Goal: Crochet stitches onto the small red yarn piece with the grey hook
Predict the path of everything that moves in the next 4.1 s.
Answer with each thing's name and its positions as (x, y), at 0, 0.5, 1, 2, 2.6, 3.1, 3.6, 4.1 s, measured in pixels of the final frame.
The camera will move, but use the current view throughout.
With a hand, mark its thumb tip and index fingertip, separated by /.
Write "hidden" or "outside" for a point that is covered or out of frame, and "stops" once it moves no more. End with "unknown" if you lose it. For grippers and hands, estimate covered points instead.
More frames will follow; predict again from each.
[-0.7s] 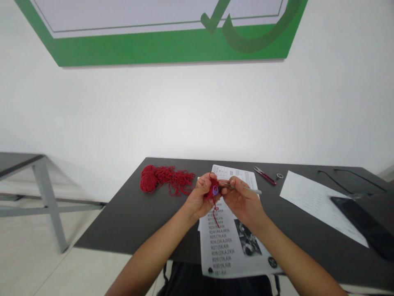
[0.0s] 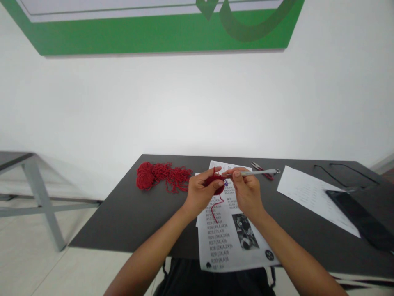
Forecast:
small red crochet piece: (216, 184) (215, 184) (215, 181) (211, 181) (209, 174) (213, 180) (216, 177) (215, 186)
grey crochet hook: (247, 173) (252, 175) (239, 201) (239, 199) (237, 200) (246, 182) (238, 195) (244, 193)
left hand: (225, 181)/(220, 169) (223, 181)/(220, 169) (220, 182)/(220, 169) (216, 176)/(215, 162) (212, 171)/(216, 164) (215, 177)/(218, 167) (216, 177)/(218, 167) (216, 177)/(217, 170)
right hand: (234, 170)/(229, 173) (233, 173)/(229, 176) (223, 187)/(216, 185) (221, 187)/(217, 185) (221, 187)/(216, 185) (231, 176)/(224, 180) (222, 180)/(216, 178) (223, 185)/(223, 186)

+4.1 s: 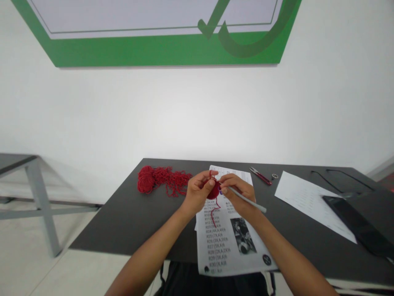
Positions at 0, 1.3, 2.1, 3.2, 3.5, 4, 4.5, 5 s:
small red crochet piece: (214, 190) (206, 189) (216, 192) (221, 191) stops
grey crochet hook: (241, 197) (241, 193) (240, 185) (244, 185) (244, 181) stops
left hand: (215, 181)/(216, 174) (207, 181)/(211, 174) (220, 187)/(219, 179) stops
right hand: (222, 188)/(221, 190) (228, 188)/(224, 189) (235, 180)/(231, 184) (231, 181)/(228, 180) (233, 178)/(229, 178) stops

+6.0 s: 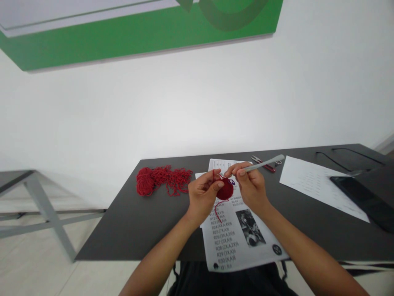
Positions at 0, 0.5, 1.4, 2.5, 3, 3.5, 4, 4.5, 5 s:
small red crochet piece: (225, 189) (223, 189) (219, 185) (217, 182) (214, 185) (209, 187) (205, 188) stops
grey crochet hook: (254, 167) (258, 171) (248, 195) (245, 181) (244, 186) (245, 187) (244, 187) (241, 185) (242, 189)
left hand: (224, 181)/(220, 171) (222, 180)/(219, 170) (218, 176)/(220, 168) (218, 177)/(217, 167) (216, 177)/(214, 165) (212, 184)/(214, 163) (204, 184)/(212, 166) (204, 186)/(213, 167) (200, 186)/(209, 170)
right hand: (239, 169)/(234, 174) (237, 173)/(233, 177) (226, 184)/(220, 180) (224, 177)/(221, 181) (223, 181)/(220, 183) (223, 185)/(221, 188) (226, 184)/(224, 186) (228, 179)/(225, 183) (226, 185)/(224, 187)

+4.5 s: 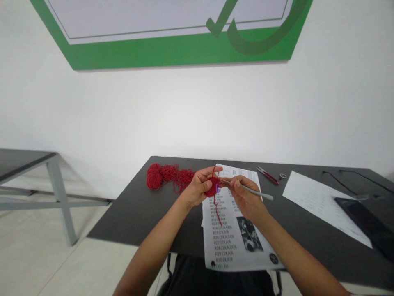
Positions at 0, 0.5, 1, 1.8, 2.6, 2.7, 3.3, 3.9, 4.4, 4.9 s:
small red crochet piece: (212, 187) (211, 186) (219, 184) (220, 184) (224, 184) (225, 184) (217, 178) (221, 182) stops
grey crochet hook: (246, 188) (246, 192) (248, 182) (255, 180) (237, 201) (238, 201) (240, 198) (247, 182) (245, 197) (248, 190)
left hand: (213, 184)/(221, 169) (209, 184)/(217, 171) (226, 185)/(225, 173) (227, 183)/(223, 168) (226, 178)/(226, 169) (224, 176)/(228, 171) (216, 172)/(219, 166) (223, 179)/(224, 171) (222, 175)/(223, 171) (219, 176)/(220, 167)
right hand: (234, 181)/(231, 185) (232, 187)/(230, 188) (238, 174)/(234, 181) (236, 175)/(234, 178) (226, 189)/(223, 178) (227, 188)/(224, 178) (225, 184)/(220, 181) (236, 175)/(230, 180) (225, 182)/(223, 180) (229, 184)/(225, 184)

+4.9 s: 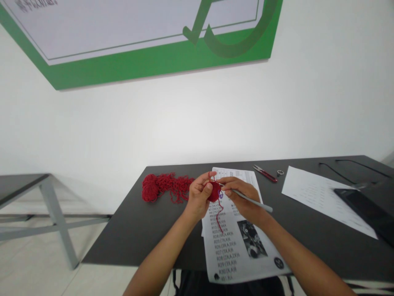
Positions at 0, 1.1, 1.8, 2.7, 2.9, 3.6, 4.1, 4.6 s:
small red crochet piece: (214, 192) (208, 190) (217, 188) (220, 193) (222, 194) stops
grey crochet hook: (243, 196) (243, 200) (244, 187) (246, 189) (245, 187) stops
left hand: (213, 184)/(214, 173) (206, 182)/(210, 176) (219, 185)/(216, 176) (217, 185)/(217, 177) (220, 189)/(216, 176) (224, 190)/(217, 176) stops
right hand: (224, 190)/(220, 191) (224, 194)/(221, 196) (232, 180)/(228, 182) (225, 186)/(228, 183) (227, 185)/(228, 182) (232, 182)/(230, 181) stops

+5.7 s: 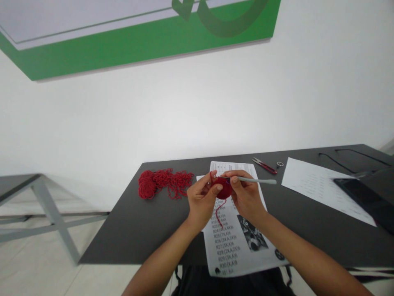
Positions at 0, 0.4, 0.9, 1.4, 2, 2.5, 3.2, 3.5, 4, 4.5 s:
small red crochet piece: (223, 188) (223, 188) (226, 192) (224, 192) (218, 187) (220, 188) (208, 178) (208, 178) (219, 185) (213, 188)
grey crochet hook: (246, 179) (246, 179) (254, 171) (258, 178) (247, 203) (250, 201) (236, 199) (238, 201) (244, 188) (243, 190)
left hand: (223, 185)/(216, 172) (223, 185)/(216, 172) (226, 187)/(219, 174) (224, 186)/(219, 173) (219, 184)/(220, 173) (219, 181)/(218, 171) (204, 174)/(209, 169) (205, 174)/(209, 168) (217, 181)/(217, 172) (212, 182)/(212, 170)
right hand: (232, 178)/(229, 176) (231, 177)/(229, 176) (238, 172)/(233, 177) (235, 179)/(232, 183) (224, 189)/(218, 190) (225, 189)/(220, 185) (217, 187)/(212, 186) (219, 187)/(214, 186) (223, 181)/(218, 181) (223, 186)/(222, 187)

